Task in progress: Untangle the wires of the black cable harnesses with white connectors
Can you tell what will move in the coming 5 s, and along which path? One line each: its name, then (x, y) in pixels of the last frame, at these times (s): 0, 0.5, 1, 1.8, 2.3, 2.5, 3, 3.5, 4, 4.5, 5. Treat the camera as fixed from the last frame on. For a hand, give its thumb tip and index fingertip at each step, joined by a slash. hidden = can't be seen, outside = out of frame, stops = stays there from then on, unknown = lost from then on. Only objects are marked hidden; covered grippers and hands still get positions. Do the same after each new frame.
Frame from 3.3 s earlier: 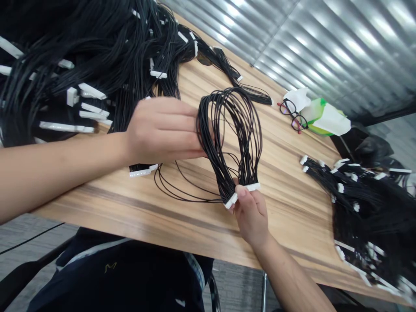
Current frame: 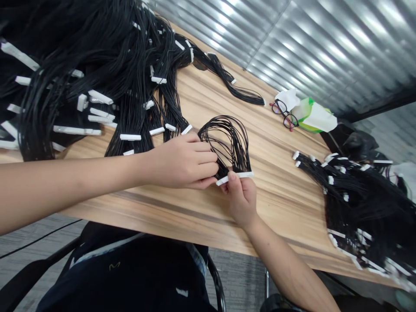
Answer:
black wire harness with white connectors: (226, 149) (246, 149) (217, 154) (202, 161) (236, 149) (249, 145) (240, 147) (231, 151) (241, 146) (245, 149) (233, 158)
left hand: (217, 176)/(199, 173) (208, 137)/(209, 137) (217, 142)/(221, 143) (221, 167)/(218, 172) (219, 154)/(211, 152) (217, 147)/(210, 137) (225, 167)/(223, 180) (222, 183)/(215, 183) (214, 169)/(188, 169) (209, 138)/(207, 135) (220, 144)/(208, 148)
right hand: (228, 171)/(222, 191) (248, 186)/(231, 185) (230, 189)/(217, 203) (224, 194)/(223, 217) unknown

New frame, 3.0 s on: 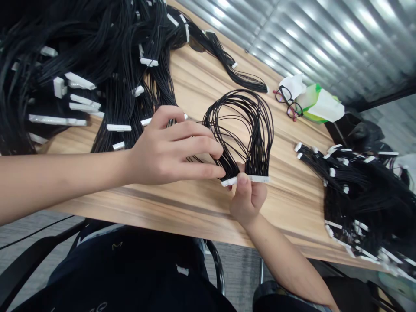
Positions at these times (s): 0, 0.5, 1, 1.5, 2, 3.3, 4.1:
black wire harness with white connectors: (238, 139) (229, 142) (239, 138) (244, 140) (230, 151) (214, 143) (204, 145)
left hand: (221, 160)/(219, 174) (218, 177)/(211, 177) (208, 162)/(182, 162) (204, 129)/(203, 126) (216, 135)/(204, 140) (222, 138)/(211, 144) unknown
right hand: (239, 175)/(225, 186) (224, 176)/(219, 191) (251, 167)/(236, 179) (246, 176)/(231, 178) (232, 196)/(218, 189) (222, 180)/(214, 197) (220, 177)/(213, 197)

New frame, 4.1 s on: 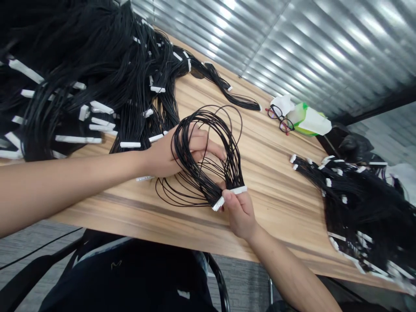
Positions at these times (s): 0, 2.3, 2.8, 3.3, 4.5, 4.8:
black wire harness with white connectors: (207, 159) (195, 166) (198, 162) (239, 145) (235, 162) (228, 162)
right hand: (223, 188)/(217, 208) (212, 200)/(214, 222) unknown

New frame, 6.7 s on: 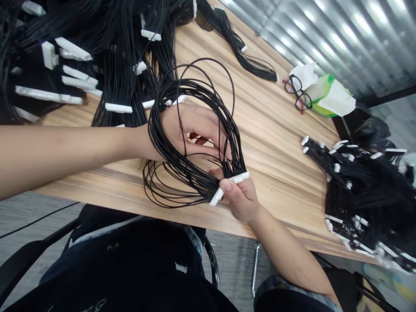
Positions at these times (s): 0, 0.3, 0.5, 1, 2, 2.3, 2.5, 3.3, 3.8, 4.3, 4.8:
black wire harness with white connectors: (198, 139) (197, 138) (198, 136) (255, 119) (237, 129) (235, 124) (242, 120) (232, 125) (228, 131) (221, 153) (224, 148)
left hand: (224, 157)/(213, 158) (224, 157)/(226, 157) (230, 150)/(226, 145) (220, 126)/(225, 120) (221, 159)/(216, 162) (220, 171)/(189, 161) (217, 210)/(189, 187) (223, 136)/(213, 139) (216, 138)/(215, 143) (227, 150)/(225, 158) (227, 153)/(227, 165)
right hand: (219, 181)/(219, 203) (219, 180)/(216, 204) (221, 177)/(218, 203) (260, 162)/(243, 163) (235, 163)/(228, 179) (240, 155)/(230, 174) (254, 159)/(238, 176) (234, 166)/(230, 183) (231, 165)/(227, 184) (228, 181)/(219, 194) (220, 186)/(213, 194)

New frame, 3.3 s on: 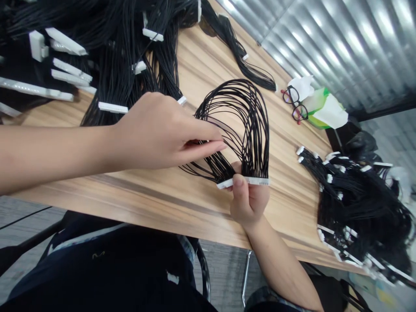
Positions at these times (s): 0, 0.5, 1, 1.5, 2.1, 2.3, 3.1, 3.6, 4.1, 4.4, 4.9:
black wire harness with white connectors: (233, 133) (228, 139) (220, 162) (223, 156) (243, 139) (242, 140) (234, 141) (237, 135) (243, 134) (233, 139) (226, 143)
left hand: (223, 145)/(213, 146) (216, 146)/(214, 150) (227, 159)/(224, 167) (226, 162)/(226, 175) (228, 163)/(229, 172) (227, 171)/(225, 177) (221, 170)/(211, 172) (219, 227)/(181, 199) (223, 144)/(221, 143) (224, 147)/(213, 151) (214, 146)/(204, 151)
right hand: (233, 176)/(227, 192) (230, 175)/(224, 194) (226, 191)/(216, 204) (217, 196)/(209, 203) (243, 182)/(234, 167) (240, 187)/(235, 169) (225, 180)/(221, 191) (247, 173)/(231, 187) unknown

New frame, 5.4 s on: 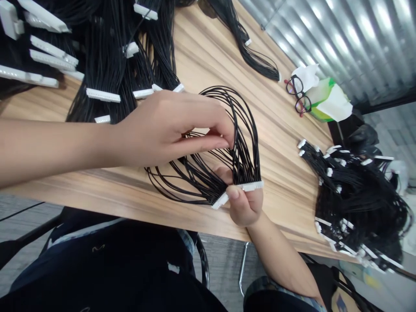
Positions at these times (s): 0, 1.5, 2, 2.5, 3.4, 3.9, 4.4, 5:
black wire harness with white connectors: (218, 147) (232, 129) (234, 123) (237, 125) (227, 136) (230, 136) (237, 130) (227, 132)
left hand: (227, 137)/(226, 148) (220, 188)/(196, 171) (223, 127)/(226, 138) (224, 135)/(221, 131) (220, 141)/(214, 147) (223, 150)/(218, 157) (226, 159)/(217, 157) (218, 164)/(206, 165)
right hand: (225, 190)/(220, 199) (240, 166)/(224, 183) unknown

